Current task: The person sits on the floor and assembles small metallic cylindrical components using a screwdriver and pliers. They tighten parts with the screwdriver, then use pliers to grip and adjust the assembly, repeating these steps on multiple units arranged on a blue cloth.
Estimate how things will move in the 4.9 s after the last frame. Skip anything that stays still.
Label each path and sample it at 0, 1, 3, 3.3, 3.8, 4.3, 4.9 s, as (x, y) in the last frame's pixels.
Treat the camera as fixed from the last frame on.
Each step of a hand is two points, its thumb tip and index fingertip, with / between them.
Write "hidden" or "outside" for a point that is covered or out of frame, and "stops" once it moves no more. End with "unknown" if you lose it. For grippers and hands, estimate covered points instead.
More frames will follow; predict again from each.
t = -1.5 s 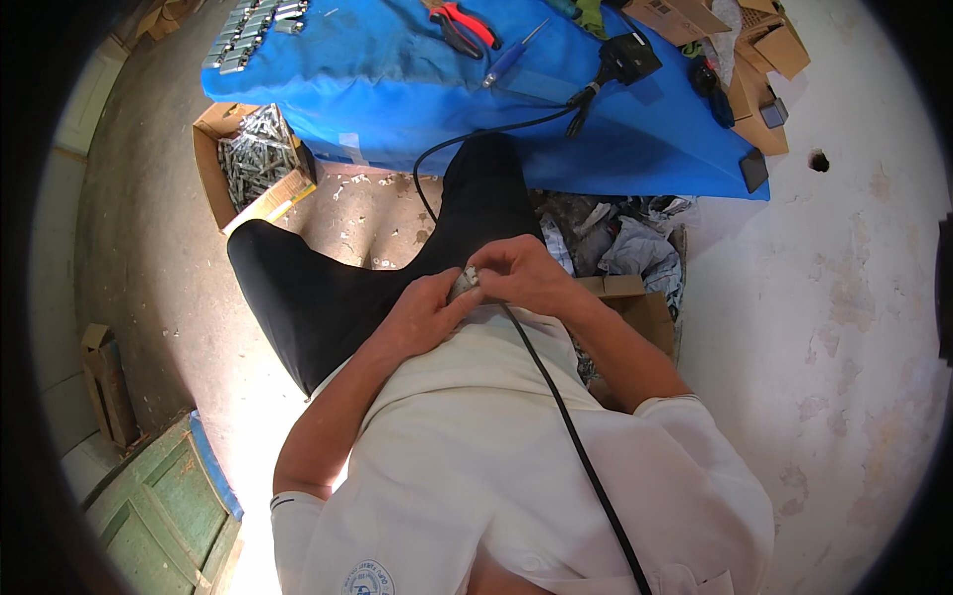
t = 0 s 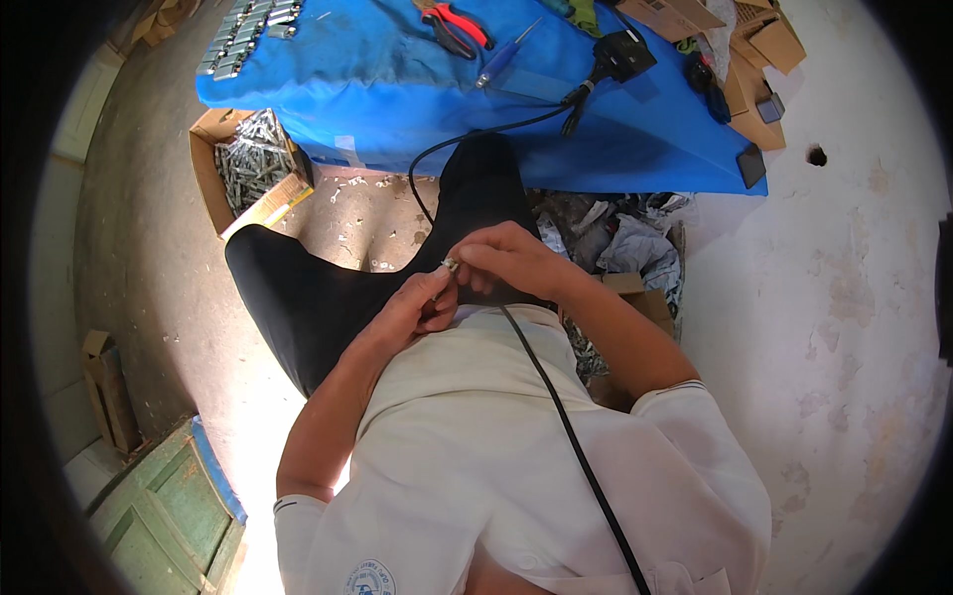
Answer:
small silver metal cylinder assembly: (447, 269) (444, 290) (445, 283) (444, 280) stops
left hand: (443, 267)/(454, 295) (437, 249)/(446, 291) (440, 256)/(439, 291) (439, 255)/(435, 291) (438, 252)/(433, 290) (439, 252)/(434, 291) (430, 249)/(430, 288)
right hand: (465, 256)/(452, 265) (465, 289)/(463, 282) (467, 282)/(462, 288) (467, 292)/(461, 285) (461, 288)/(457, 275) (454, 279)/(454, 279) (457, 261)/(454, 272)

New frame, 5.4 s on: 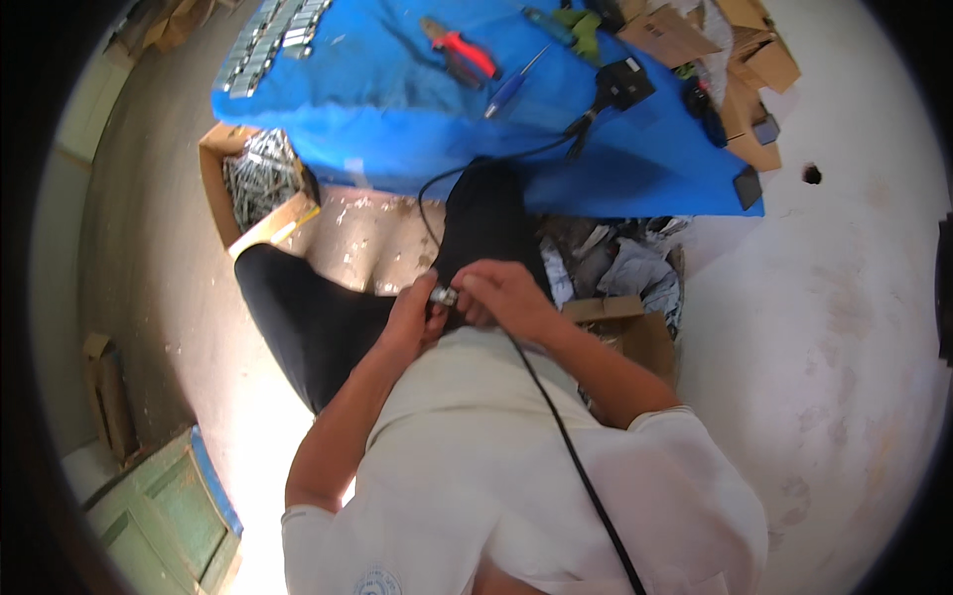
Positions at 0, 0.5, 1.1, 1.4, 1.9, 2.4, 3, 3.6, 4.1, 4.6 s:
small silver metal cylinder assembly: (442, 296) (434, 294) (422, 295) (416, 291) (423, 287) (421, 285) (419, 284) (419, 286) (431, 291) (432, 292)
red and black pliers: (456, 49) (456, 49) (451, 47) (472, 32) (522, 242) (525, 278) (532, 229) (512, 237) (491, 298) (494, 300)
left hand: (431, 271)/(433, 308) (427, 270)/(426, 304) (411, 273)/(417, 309) (403, 269)/(411, 305) (411, 267)/(415, 301) (409, 266)/(415, 301) (407, 266)/(412, 302) (406, 267)/(412, 303) (416, 270)/(421, 302) (419, 267)/(425, 306)
right hand: (467, 280)/(455, 288) (520, 166)/(529, 167) (449, 73)/(469, 57) (505, 17)/(487, 49) (566, 292)/(531, 286) (512, 299)/(490, 293) (527, 252)/(519, 247) (527, 268)/(495, 261) (522, 337)/(510, 308) (526, 337)/(511, 311)

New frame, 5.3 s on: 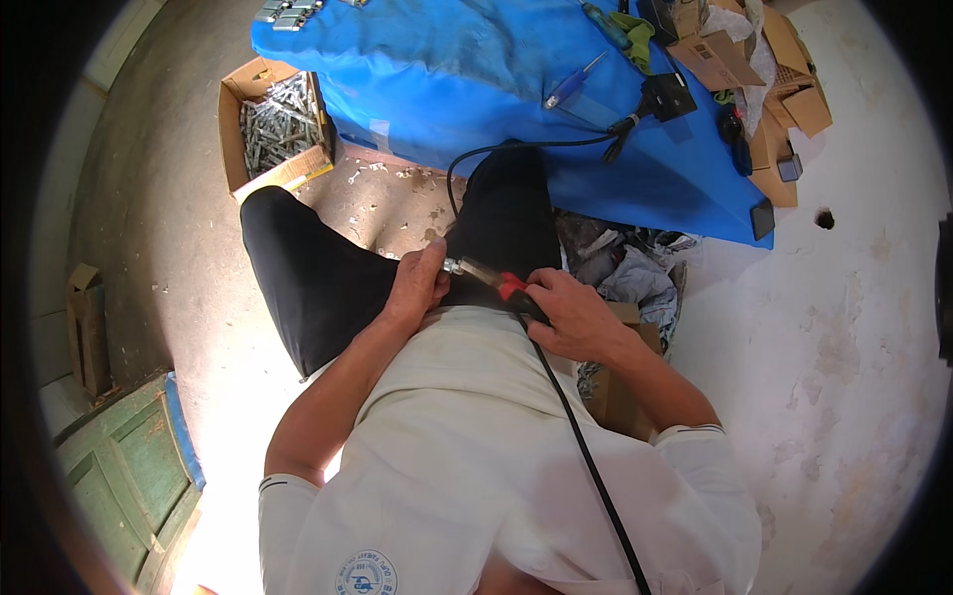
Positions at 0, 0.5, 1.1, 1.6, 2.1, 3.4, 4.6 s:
red and black pliers: (511, 287) (513, 289) (509, 297) (534, 278) (523, 280) (517, 287) (511, 292)

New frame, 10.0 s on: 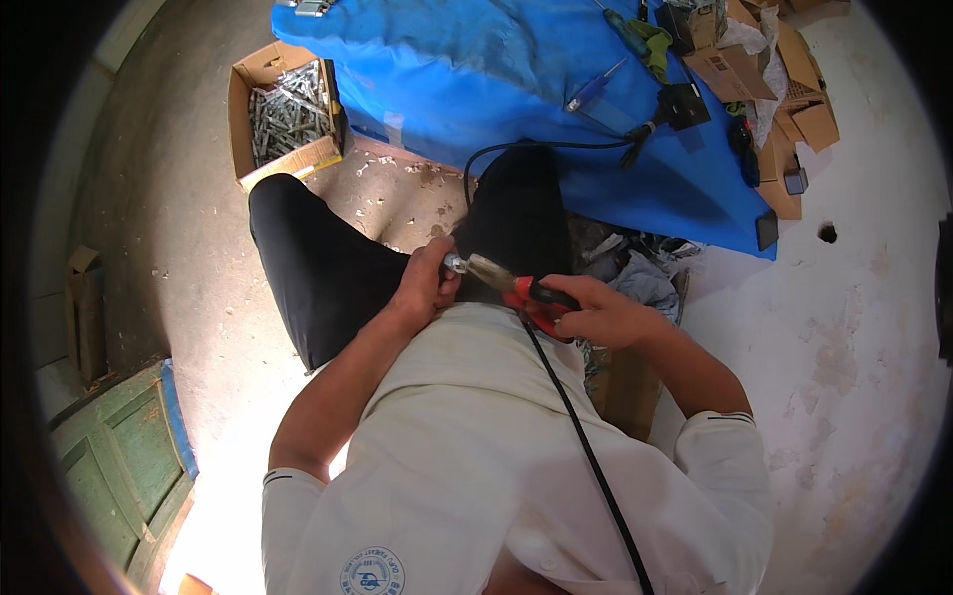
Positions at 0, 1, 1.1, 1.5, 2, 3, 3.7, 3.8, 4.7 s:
small silver metal cylinder assembly: (454, 262) (456, 258) (455, 256) (459, 254) (459, 252) (460, 257) (468, 258) (473, 259) (445, 249)
red and black pliers: (520, 293) (514, 291) (513, 289) (513, 289) (513, 290) (517, 294) (515, 301) (515, 302) (548, 268)
left hand: (450, 239)/(448, 266) (448, 235)/(449, 261) (447, 235)/(447, 264) (447, 231)/(445, 266) (445, 226)/(442, 270) (445, 225)/(450, 262) (449, 227)/(456, 267) (450, 226)/(458, 266) (431, 224)/(434, 258)
right hand: (556, 327)/(530, 308) (559, 313)/(518, 304) (557, 312)/(520, 304) (548, 311)/(519, 304) (547, 311)/(519, 303) (545, 300)/(522, 327) (533, 328)/(525, 335) (533, 330)/(525, 335) (566, 312)/(548, 308)

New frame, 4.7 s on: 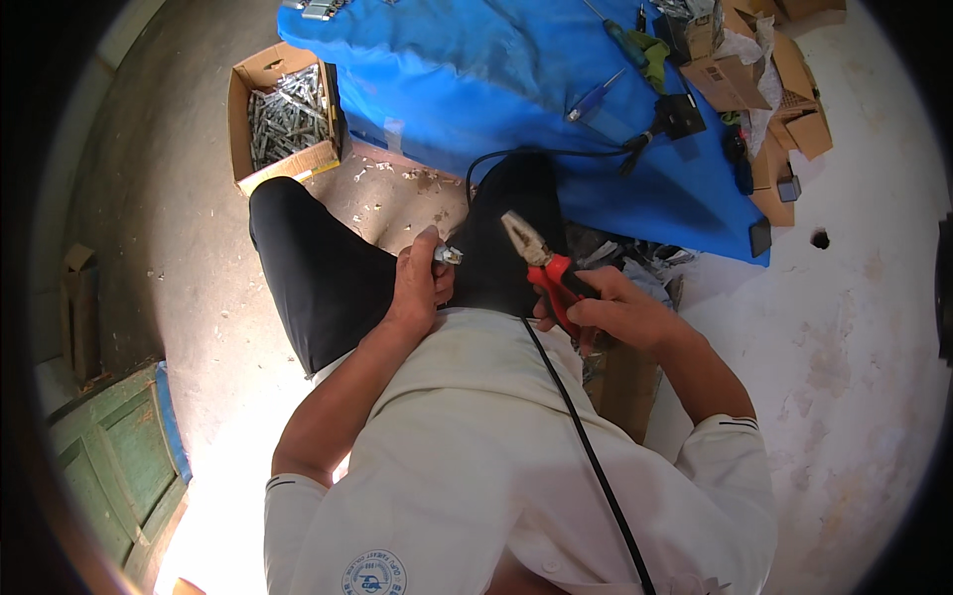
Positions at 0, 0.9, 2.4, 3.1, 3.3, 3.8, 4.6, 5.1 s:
red and black pliers: (549, 274) (519, 283) (493, 301) (503, 301) (499, 300) (495, 302) stops
right hand: (567, 317)/(549, 313) (518, 312)/(510, 317) (522, 312)/(518, 336) (526, 306)/(519, 339) (523, 304)/(514, 338) (512, 305)/(504, 333) (507, 309)/(491, 333) (508, 314)/(491, 331)

